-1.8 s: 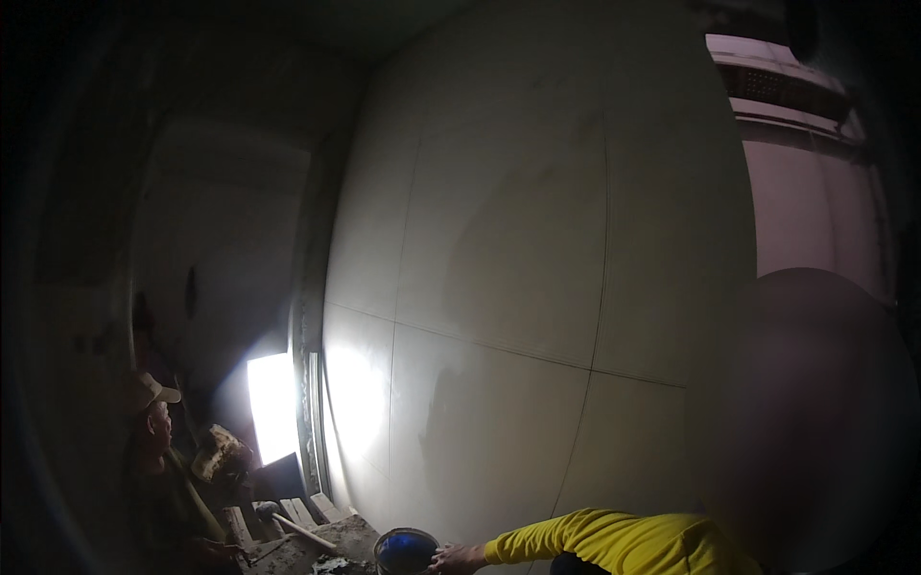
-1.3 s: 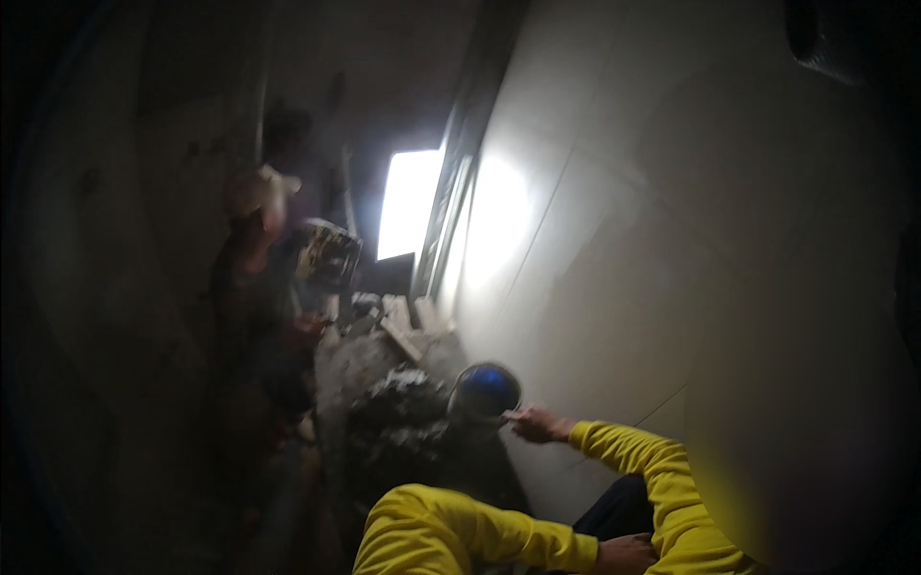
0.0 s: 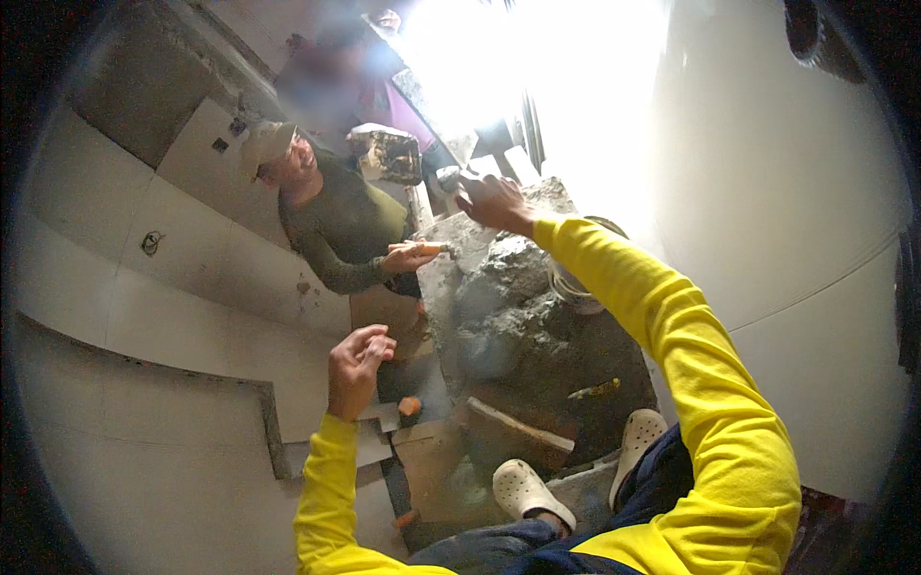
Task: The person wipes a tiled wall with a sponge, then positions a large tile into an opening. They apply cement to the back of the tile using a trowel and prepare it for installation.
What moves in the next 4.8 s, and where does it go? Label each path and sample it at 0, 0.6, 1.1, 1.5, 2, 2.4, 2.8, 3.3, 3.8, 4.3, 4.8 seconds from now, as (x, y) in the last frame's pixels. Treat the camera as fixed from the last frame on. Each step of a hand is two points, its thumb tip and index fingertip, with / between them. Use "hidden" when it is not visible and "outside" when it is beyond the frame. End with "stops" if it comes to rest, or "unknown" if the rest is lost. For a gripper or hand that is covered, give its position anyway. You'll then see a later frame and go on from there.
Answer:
L-shaped cut ceramic tile: (429, 118) (403, 127) (437, 121) (326, 29) hidden hidden hidden hidden hidden hidden hidden
left hand: (379, 340)/(385, 331) (360, 532)/(363, 530) (387, 533)/(393, 531) (344, 384)/(370, 384) (245, 365)/(348, 327) unknown
right hand: (457, 198)/(459, 177) (422, 151)/(422, 137) (463, 121)/(463, 122) (541, 188)/(532, 208) unknown

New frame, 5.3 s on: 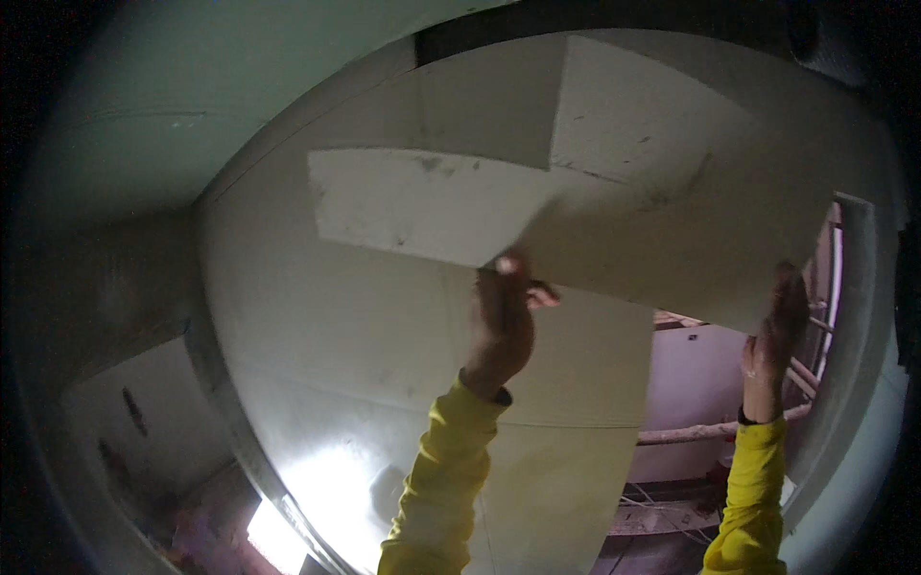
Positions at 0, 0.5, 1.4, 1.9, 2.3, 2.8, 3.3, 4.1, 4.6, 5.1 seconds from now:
L-shaped cut ceramic tile: (619, 208) (674, 84) (600, 29) (594, 23) (608, 18) (589, 17) (589, 16) (598, 9) (607, 3) (600, 9)
left hand: (497, 260)/(523, 250) (587, 97)/(614, 116) (572, 63)/(577, 62) (531, 39)/(546, 51) (559, 32)/(574, 44) (534, 28)/(563, 39) (536, 28)/(565, 42) (475, 74)/(471, 55) stops
right hand: (762, 293)/(771, 260) (794, 125)/(801, 136) (708, 16)/(720, 23) (698, 5)/(708, 9) (708, 1)/(717, 3) outside outside outside outside (687, 6)/(696, 6)

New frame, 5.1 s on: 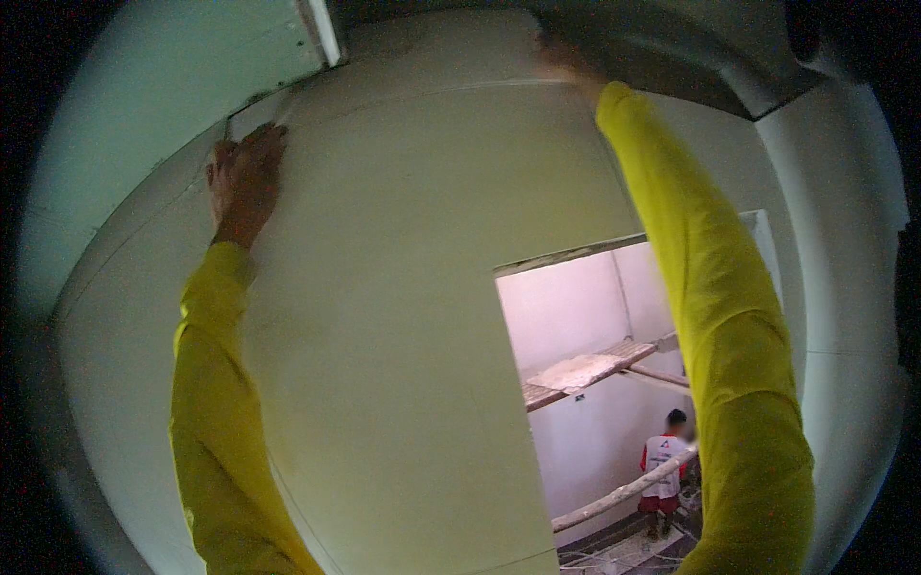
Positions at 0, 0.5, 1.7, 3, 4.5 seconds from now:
L-shaped cut ceramic tile: (424, 55) (394, 77) (389, 81) (388, 544) hidden
left hand: (272, 150)/(274, 129) (271, 147)/(262, 131) (284, 130)/(287, 96) outside unknown
right hand: (527, 41)/(538, 41) (529, 29)/(537, 33) (561, 37)/(566, 38) (548, 444)/(541, 418) unknown

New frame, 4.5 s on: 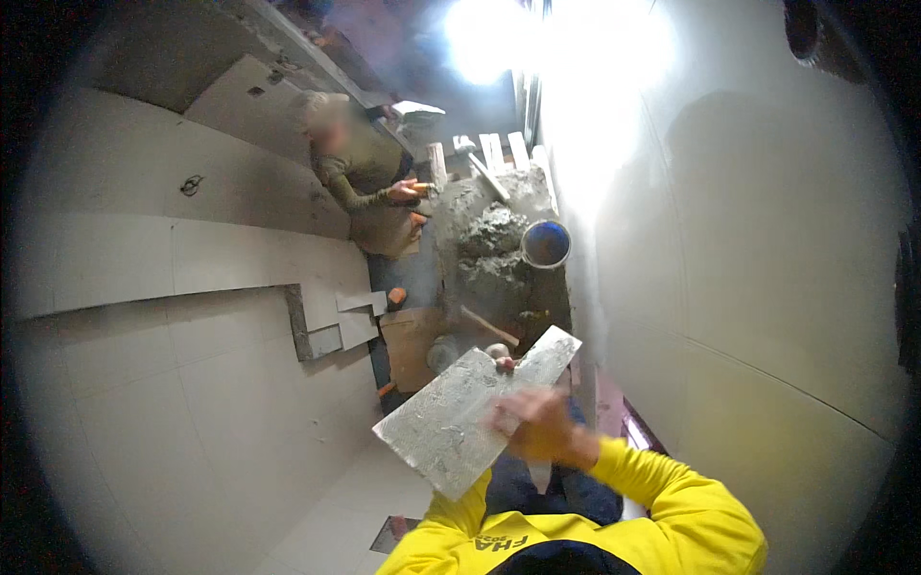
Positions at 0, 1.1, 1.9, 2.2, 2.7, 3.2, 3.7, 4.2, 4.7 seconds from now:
L-shaped cut ceramic tile: (468, 414) (473, 377) (478, 374) (478, 377) (481, 383) (477, 378) (478, 382) (474, 385) (475, 375)
left hand: (479, 356)/(502, 349) (398, 398)/(414, 390) (410, 374)/(424, 368) (415, 386)/(429, 381) (415, 379)/(428, 374) (403, 371)/(420, 366) (400, 379)/(415, 373) (405, 382)/(417, 379) (402, 376)/(409, 373)
right hand: (490, 420)/(500, 404) (560, 305)/(566, 315) (547, 333)/(553, 336) (546, 335)/(554, 335) (554, 340)/(559, 344) (543, 317)/(551, 307) (526, 328)/(526, 315) (493, 351)/(498, 342) (515, 313)/(520, 306)

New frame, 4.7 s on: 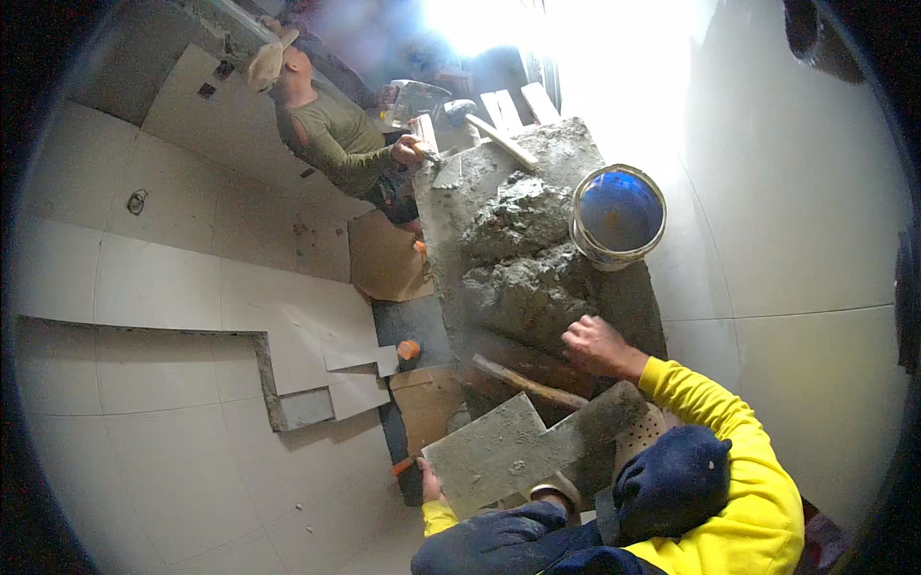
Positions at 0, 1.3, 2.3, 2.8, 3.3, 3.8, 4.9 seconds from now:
L-shaped cut ceramic tile: (515, 448) (531, 457) (528, 456) (532, 455) (538, 441) stops
yellow-handled trowel: hidden (645, 341) (592, 314) (601, 319) (590, 315) (526, 456) (524, 439)
left hand: (411, 456)/(424, 451) (424, 467)/(438, 462) (421, 472)/(433, 467) (422, 470)/(439, 461) (436, 459)/(457, 447) (449, 478)/(453, 470) (445, 437)/(460, 431)
right hand: (566, 357)/(572, 345) (647, 343)/(657, 344) (596, 319)/(602, 318) (614, 323)/(609, 327) (624, 321)/(619, 313) (575, 452)/(561, 442) (580, 453)/(565, 439)

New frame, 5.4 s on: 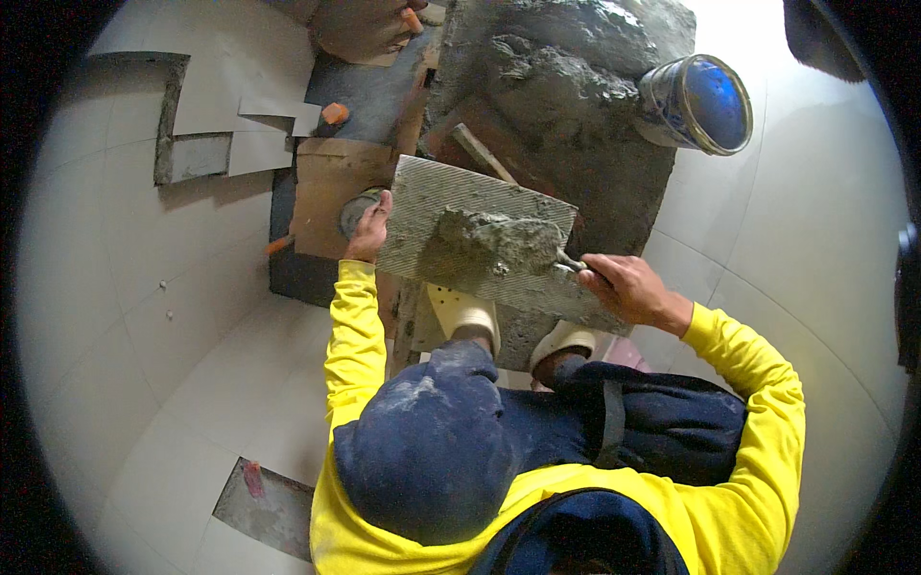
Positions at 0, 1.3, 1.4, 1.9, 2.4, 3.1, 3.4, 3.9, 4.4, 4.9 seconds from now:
L-shaped cut ceramic tile: (492, 247) (497, 246) (487, 244) (494, 254) (484, 251) (504, 241) (486, 177) (503, 220) (512, 241) (504, 238)
yellow-handled trowel: (535, 247) (559, 275) (560, 263) (623, 116) (578, 163) (664, 151) (550, 171) (536, 255) (569, 227) (513, 214)
left hand: (386, 201)/(386, 197) (396, 210)/(393, 182) (377, 219)/(387, 193) (382, 196)/(389, 197) (372, 202)/(376, 210) (398, 207)/(408, 185) (406, 165)/(409, 140) (412, 195)/(410, 201) (414, 198)/(407, 191) (413, 214)/(415, 190)
right hand: (583, 280)/(583, 268) (590, 292)/(608, 294) (599, 280)/(616, 281) (655, 166)/(647, 142) (596, 179)/(603, 199) (682, 194)/(668, 184) (567, 236)/(566, 214) (573, 289)/(568, 264) (612, 252)/(611, 230) (539, 218)/(555, 215)

